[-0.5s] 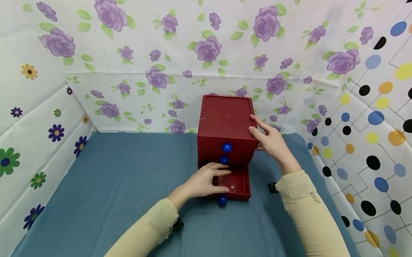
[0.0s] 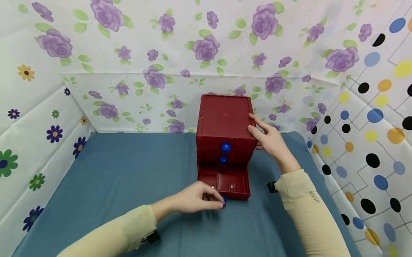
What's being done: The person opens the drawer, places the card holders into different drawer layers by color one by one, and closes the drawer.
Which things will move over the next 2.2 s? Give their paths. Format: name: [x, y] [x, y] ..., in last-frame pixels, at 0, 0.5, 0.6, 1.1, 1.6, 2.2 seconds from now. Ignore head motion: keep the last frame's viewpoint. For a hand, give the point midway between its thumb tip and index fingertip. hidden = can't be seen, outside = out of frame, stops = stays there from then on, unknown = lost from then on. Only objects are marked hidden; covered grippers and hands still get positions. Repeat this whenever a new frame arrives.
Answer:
red plastic drawer with blue knob: [223, 183] [223, 183] [223, 183] [223, 183] [224, 180] [223, 171]
left hand: [220, 203] [219, 212] [220, 210] [221, 204] [224, 198] [220, 180]

